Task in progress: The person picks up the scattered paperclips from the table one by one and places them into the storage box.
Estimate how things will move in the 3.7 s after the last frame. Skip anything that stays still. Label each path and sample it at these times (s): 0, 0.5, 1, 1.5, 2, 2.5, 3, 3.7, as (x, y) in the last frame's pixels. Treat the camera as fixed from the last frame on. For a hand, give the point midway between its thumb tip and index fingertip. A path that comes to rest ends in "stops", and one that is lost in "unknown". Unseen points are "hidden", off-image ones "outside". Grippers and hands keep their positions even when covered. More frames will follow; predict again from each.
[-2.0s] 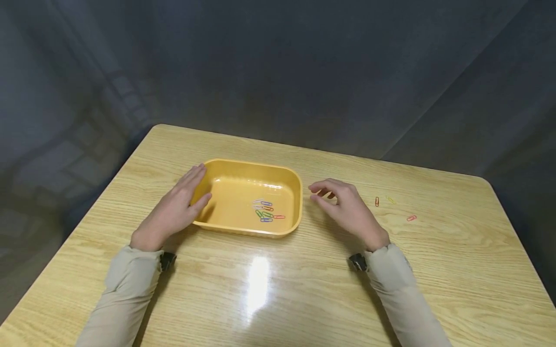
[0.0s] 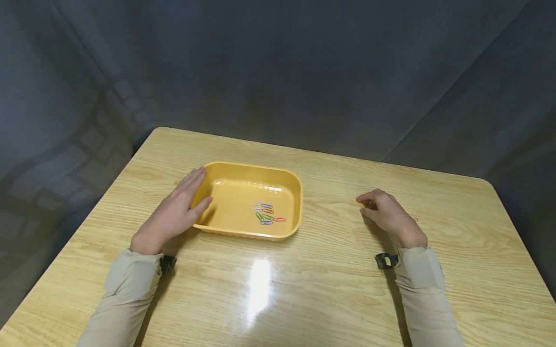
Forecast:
yellow paperclip: (361, 202) (361, 204) (359, 206) (358, 207) (357, 208) (353, 204) (347, 200) (333, 199)
right hand: (364, 207) (364, 208) (363, 210) (364, 211) (363, 211) (361, 207) (353, 203) (339, 202)

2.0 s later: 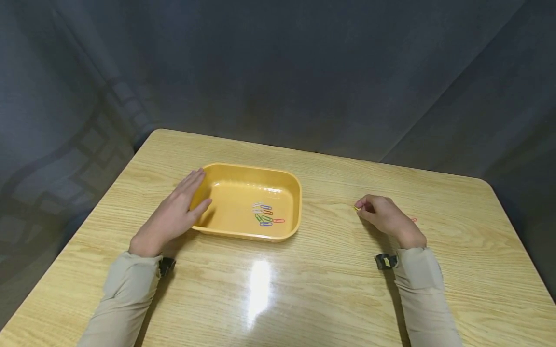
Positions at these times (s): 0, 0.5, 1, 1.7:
yellow paperclip: (356, 208) (352, 204) (346, 201) (332, 200)
right hand: (362, 211) (359, 208) (352, 203) (338, 202)

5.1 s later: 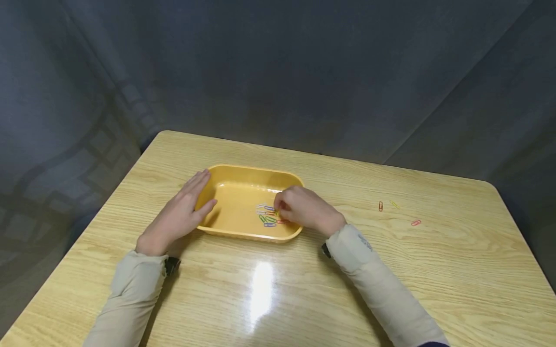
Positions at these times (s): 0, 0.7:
right hand: (281, 213) (294, 204)

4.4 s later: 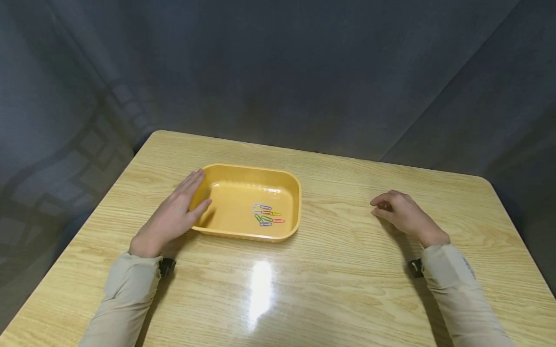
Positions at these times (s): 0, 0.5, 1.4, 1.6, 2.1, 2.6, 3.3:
red paperclip: (376, 206) (370, 209) (359, 205) (355, 204) (343, 204) (330, 201) (303, 194)
right hand: (378, 210) (378, 214) (366, 210) (361, 210) (349, 208) (334, 205) (306, 197)

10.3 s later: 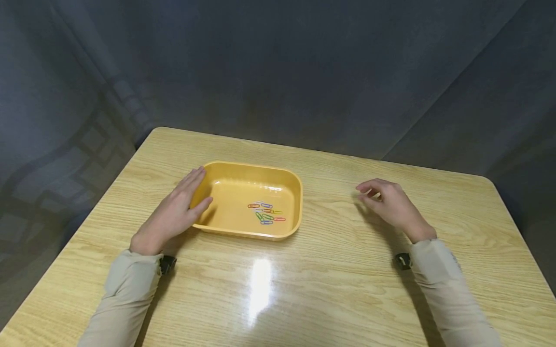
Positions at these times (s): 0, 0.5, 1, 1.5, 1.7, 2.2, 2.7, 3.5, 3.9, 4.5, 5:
yellow paperclip: hidden hidden hidden hidden hidden (389, 200) (387, 201) (386, 202) (382, 202) (372, 197) (351, 189)
right hand: (363, 194) (376, 196) (387, 198) (395, 201) (396, 203) (394, 203) (390, 204) (389, 203) (387, 205) (378, 200) (354, 191)

